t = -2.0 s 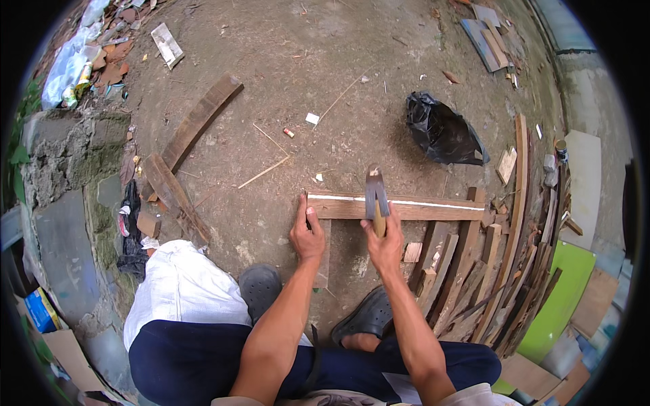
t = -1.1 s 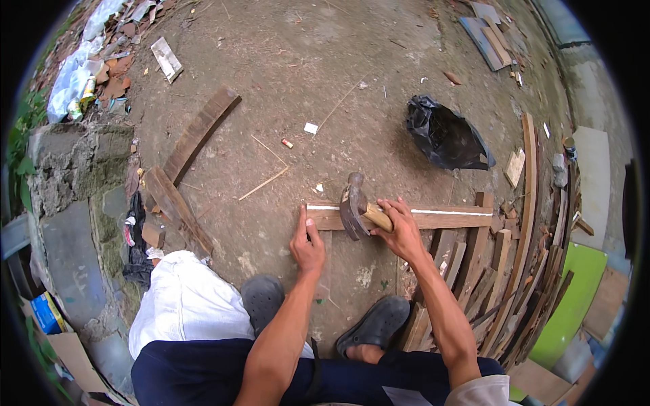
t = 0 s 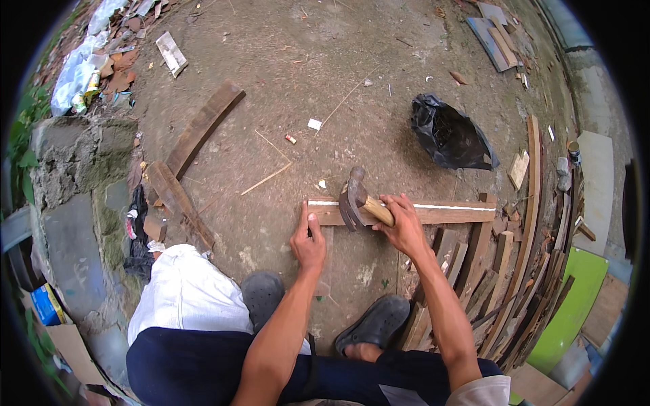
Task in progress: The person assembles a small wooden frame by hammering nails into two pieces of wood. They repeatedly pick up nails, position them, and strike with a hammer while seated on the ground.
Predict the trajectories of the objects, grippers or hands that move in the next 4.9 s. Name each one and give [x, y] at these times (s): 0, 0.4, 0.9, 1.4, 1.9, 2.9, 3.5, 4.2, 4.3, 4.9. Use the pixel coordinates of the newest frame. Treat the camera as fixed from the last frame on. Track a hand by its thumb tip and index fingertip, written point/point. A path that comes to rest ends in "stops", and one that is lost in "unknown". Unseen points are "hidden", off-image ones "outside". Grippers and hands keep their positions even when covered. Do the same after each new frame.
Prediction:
claw hammer with wooden handle: [367, 204] [364, 198] [388, 196] [378, 202] [371, 198] [370, 195] [375, 203] [358, 189] stops
left hand: [312, 215]/[305, 202] [309, 205]/[303, 197] [310, 210]/[304, 199] [309, 208]/[303, 198] [308, 210]/[301, 199] [315, 207]/[310, 196] [310, 211]/[306, 203] [320, 196]/[318, 194] stops
right hand: [376, 227]/[382, 202] [373, 226]/[380, 197] [379, 224]/[390, 204] [379, 226]/[389, 200] [378, 227]/[387, 204] [382, 225]/[392, 200] [367, 226]/[383, 207] [354, 221]/[375, 197] stops

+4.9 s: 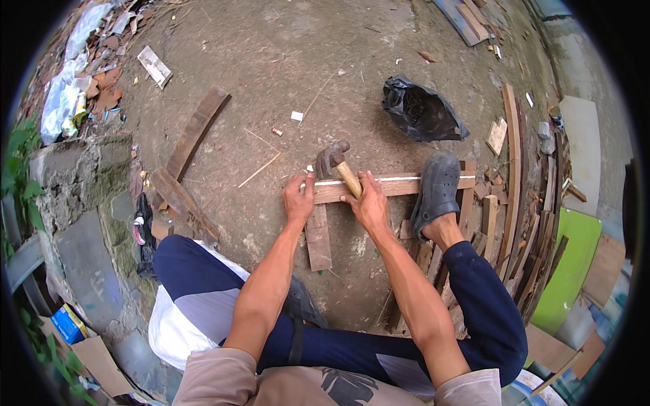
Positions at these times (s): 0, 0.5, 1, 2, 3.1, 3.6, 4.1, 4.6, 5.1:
claw hammer with wooden handle: [341, 167] [342, 167] [366, 183] [353, 221] [351, 228] [334, 219] [347, 220] [337, 205] [336, 197]
left hand: [310, 176]/[308, 178] [306, 175]/[306, 174] [304, 194]/[297, 181] stops
right hand: [343, 197]/[360, 173] [343, 196]/[361, 173] [359, 205]/[370, 202] [333, 240]/[337, 243] [330, 243]/[332, 243] [327, 243]/[331, 247] [331, 240]/[337, 243] [329, 235]/[336, 236] [337, 233]/[346, 235]

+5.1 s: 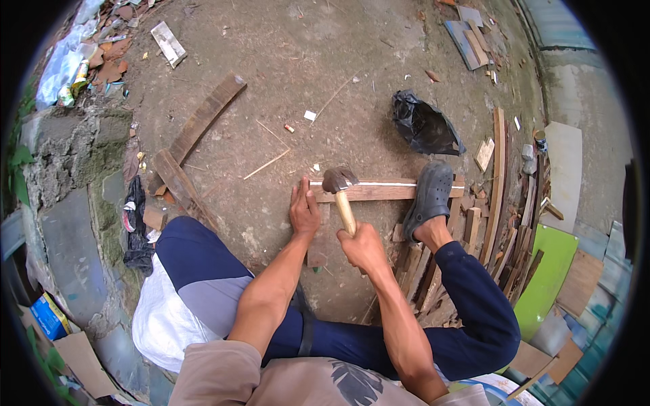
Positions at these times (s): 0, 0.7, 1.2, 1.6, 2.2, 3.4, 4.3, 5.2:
claw hammer with wooden handle: [342, 197] [340, 215] [353, 214] [366, 210] [358, 210] [354, 216] [342, 214] [354, 203]
right hand: [342, 231]/[349, 234] [333, 236]/[338, 240] [337, 233]/[340, 244] [344, 226]/[346, 238] [342, 228]/[345, 230] [332, 232]/[338, 232] stops

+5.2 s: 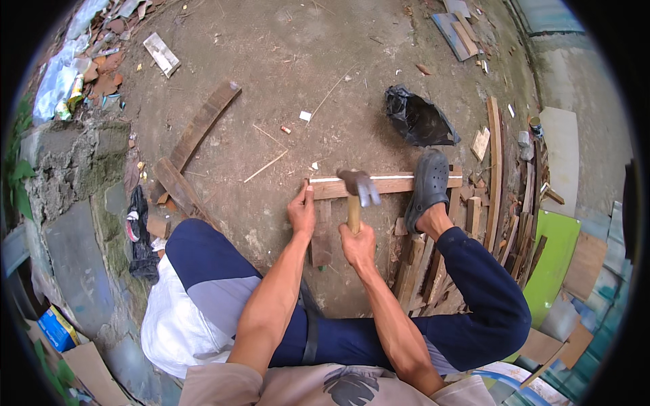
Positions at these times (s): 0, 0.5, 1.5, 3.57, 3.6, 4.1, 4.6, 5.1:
claw hammer with wooden handle: [355, 200] [374, 205] [339, 208] [356, 218] [343, 212] [338, 199] [364, 200] [342, 207]
left hand: [310, 187]/[305, 181] [295, 186]/[305, 182] [289, 185]/[308, 182] [288, 188]/[309, 185] [290, 189]/[312, 186] [284, 183]/[307, 180] stops

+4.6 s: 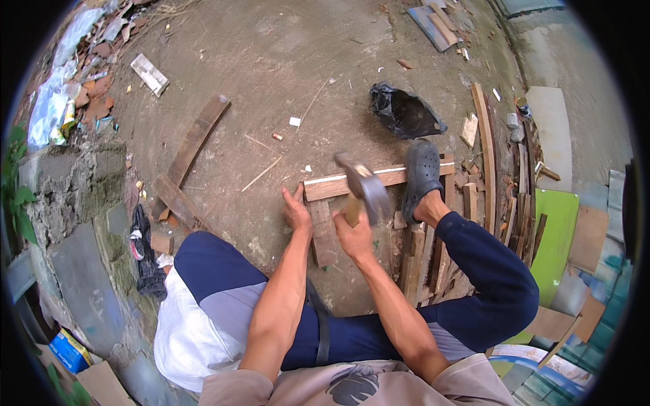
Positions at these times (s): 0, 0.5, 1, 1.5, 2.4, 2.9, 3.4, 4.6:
claw hammer with wooden handle: [360, 196] [340, 206] [352, 204] [356, 198] [350, 198] [369, 226] [361, 230] [361, 230]
long wooden plank with white stripe: [382, 177] [381, 177] [382, 175] [381, 176] [397, 172] [392, 175] [383, 175] [383, 169]
left hand: [281, 189]/[302, 183] [282, 188]/[303, 182] [276, 187]/[292, 180] [287, 178]/[286, 175] [326, 166]/[310, 172] [325, 157]/[314, 162] [289, 169]/[290, 173] [308, 204]/[303, 173]
right hand: [335, 215]/[338, 224] [335, 223]/[339, 227] [353, 232]/[359, 237] [391, 203]/[390, 199] [361, 205]/[359, 196] [376, 243]/[371, 228] [321, 246]/[332, 231] [317, 260]/[335, 214]

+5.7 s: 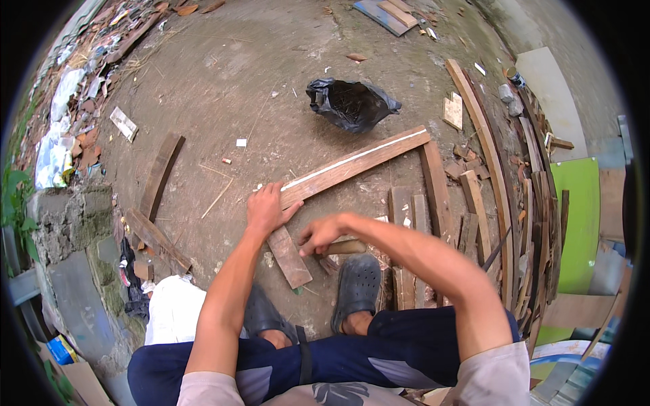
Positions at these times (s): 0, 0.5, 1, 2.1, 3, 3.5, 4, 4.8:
claw hammer with wooden handle: [337, 250] [337, 250] [337, 250] [337, 250] [342, 236] stops
long wooden plank with white stripe: [355, 163] [354, 170] [354, 174] [343, 167] stops
small metal nail: hidden hidden hidden [284, 178] [257, 208] stops
left hand: [300, 205]/[280, 183] [297, 209]/[276, 189] [296, 213]/[275, 192] [271, 178]/[271, 176] [259, 211]/[257, 207] stops
right hand: [300, 256]/[304, 248] [360, 116]/[354, 113] [343, 129]/[350, 129] [292, 183]/[291, 178] [358, 238]/[356, 228] stops

